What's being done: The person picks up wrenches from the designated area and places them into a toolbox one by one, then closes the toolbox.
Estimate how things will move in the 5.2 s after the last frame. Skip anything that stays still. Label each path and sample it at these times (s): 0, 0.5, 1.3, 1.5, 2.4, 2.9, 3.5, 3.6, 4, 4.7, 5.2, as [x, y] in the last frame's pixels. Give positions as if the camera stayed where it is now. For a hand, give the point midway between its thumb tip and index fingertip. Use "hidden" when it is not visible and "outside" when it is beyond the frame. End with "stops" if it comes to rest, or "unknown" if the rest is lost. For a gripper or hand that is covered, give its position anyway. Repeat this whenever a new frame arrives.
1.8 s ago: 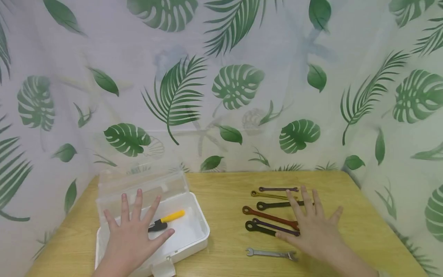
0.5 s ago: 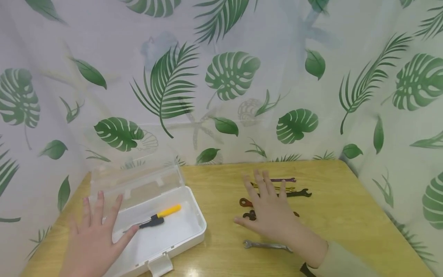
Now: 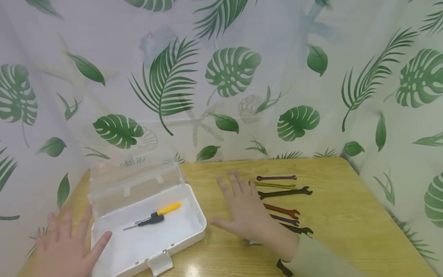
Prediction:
white toolbox with clear lid: [147, 219] [147, 219] [145, 218] [146, 218] [154, 215] [160, 212] [166, 208] [167, 208] [172, 207] [180, 207] [182, 206]
left hand: [117, 208] [117, 222] [124, 230] [124, 231] [129, 226] [135, 217] [142, 211] [144, 210] [149, 207] [157, 206] [159, 207]
right hand: [220, 192] [204, 195] [200, 201] [200, 201] [204, 206] [208, 209] unknown

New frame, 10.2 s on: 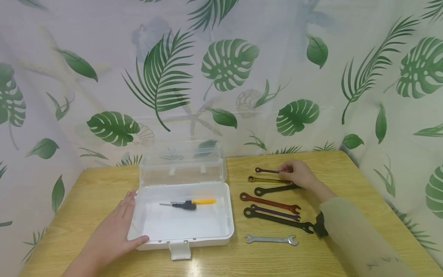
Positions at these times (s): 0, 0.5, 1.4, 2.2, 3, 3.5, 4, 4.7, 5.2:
small purple wrench: [276, 172] [272, 164] [248, 166] [216, 181] [195, 187] [192, 192] stops
right hand: [281, 170] [279, 163] [258, 164] [230, 178] [210, 183] [206, 188] [205, 189] [205, 186] [212, 178]

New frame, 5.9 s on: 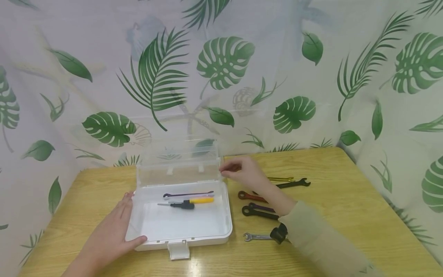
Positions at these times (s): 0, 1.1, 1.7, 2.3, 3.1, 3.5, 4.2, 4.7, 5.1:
gold wrench: [273, 179] [273, 179] [273, 179] [269, 178] [270, 179] [269, 179] [269, 178] [268, 173] [262, 169]
right hand: [228, 169] [262, 165] [269, 168] [270, 172] [270, 174] [269, 175] [270, 174] [270, 170] [266, 167]

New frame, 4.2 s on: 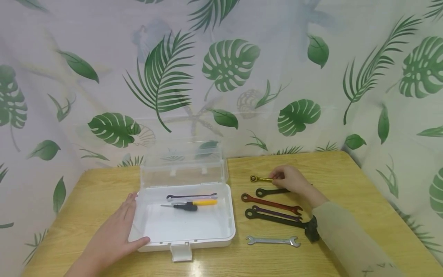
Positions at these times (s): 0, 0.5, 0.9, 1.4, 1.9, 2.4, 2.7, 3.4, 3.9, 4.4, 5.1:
gold wrench: [273, 181] [272, 176] [267, 172] [259, 166] [247, 165] [228, 172] [219, 177] [196, 183] [189, 188] [189, 190] [189, 192]
right hand: [273, 177] [274, 173] [269, 169] [263, 164] [254, 165] [237, 171] [227, 175] [205, 180] [199, 184] stops

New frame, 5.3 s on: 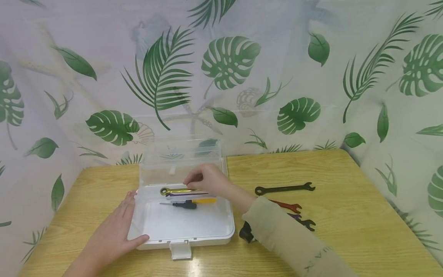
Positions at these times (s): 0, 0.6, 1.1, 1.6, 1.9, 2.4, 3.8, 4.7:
right hand: [197, 182] [208, 176] [223, 169] [241, 162] [251, 161] [269, 162] [282, 180] [282, 185]

